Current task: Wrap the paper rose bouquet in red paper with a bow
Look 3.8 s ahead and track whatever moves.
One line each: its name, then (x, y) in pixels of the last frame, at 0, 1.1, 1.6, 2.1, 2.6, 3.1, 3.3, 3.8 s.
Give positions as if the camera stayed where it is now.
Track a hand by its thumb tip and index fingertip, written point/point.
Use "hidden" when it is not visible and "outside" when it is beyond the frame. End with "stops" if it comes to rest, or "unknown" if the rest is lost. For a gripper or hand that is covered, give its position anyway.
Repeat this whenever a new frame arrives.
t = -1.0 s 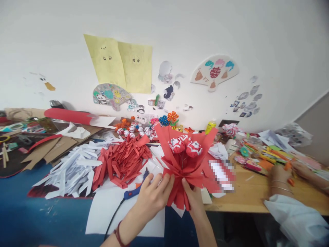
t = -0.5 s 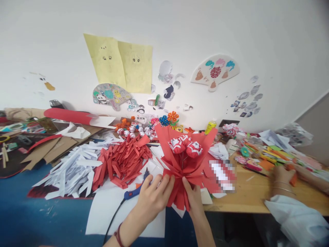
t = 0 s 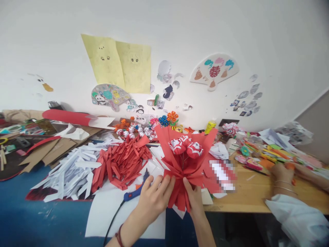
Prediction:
paper rose bouquet in red wrapping: (185, 161) (186, 165) (186, 165) (187, 165) (187, 157) (182, 145) stops
left hand: (168, 186)/(174, 178) (170, 178)/(168, 188) (175, 182)/(171, 188) (173, 179)/(172, 188) (172, 171)/(174, 172) (170, 156)/(171, 159) stops

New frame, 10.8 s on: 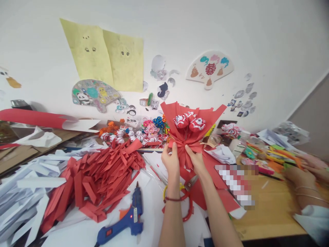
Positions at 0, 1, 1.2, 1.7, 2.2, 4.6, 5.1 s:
paper rose bouquet in red wrapping: (188, 132) (188, 132) (189, 132) (192, 133) (192, 133) (201, 132) (205, 131)
right hand: (185, 146)/(185, 145) (186, 146)/(188, 144) (187, 145)/(188, 143) (188, 145)/(189, 144) (188, 146)/(190, 142) (196, 143)/(199, 138) (199, 142)/(202, 138)

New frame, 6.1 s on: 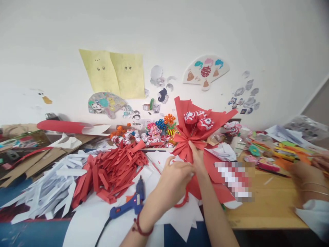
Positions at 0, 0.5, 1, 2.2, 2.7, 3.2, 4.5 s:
paper rose bouquet in red wrapping: (195, 130) (191, 131) (189, 131) (174, 129) (176, 131) (179, 131) (181, 130)
left hand: (191, 176)/(198, 176) (177, 150)/(176, 147) (182, 143)/(183, 143) (173, 140)/(175, 143) (176, 142)/(177, 142) (176, 142)/(177, 143) (175, 144)/(173, 143)
right hand: (190, 141)/(193, 139) (186, 142)/(189, 139) (185, 142)/(187, 140) (174, 144)/(177, 140) (176, 144)/(178, 141) (176, 143)/(178, 141) (179, 141)/(182, 140)

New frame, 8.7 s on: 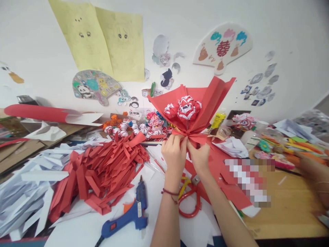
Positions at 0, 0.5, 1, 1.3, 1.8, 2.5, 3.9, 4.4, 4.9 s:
paper rose bouquet in red wrapping: (189, 119) (190, 121) (191, 121) (193, 122) (193, 121) (192, 120) (176, 125) (163, 132) (140, 162)
blue hot glue gun: (134, 213) (134, 213) (134, 213) (134, 213) (134, 213) (134, 213) (116, 220) (88, 224) hidden
left hand: (186, 137)/(184, 139) (185, 138)/(182, 145) (185, 138)/(182, 146) (186, 138)/(182, 146) (185, 138)/(182, 146) (167, 178)/(170, 180) (106, 242)/(109, 217) outside/(105, 234) unknown
right hand: (186, 138)/(189, 136) (185, 139)/(187, 138) (185, 140)/(187, 141) (186, 139)/(187, 138) (186, 139)/(188, 137) (186, 138)/(188, 137) (175, 146)/(172, 145) (170, 153)/(167, 150) (155, 177)/(152, 174)

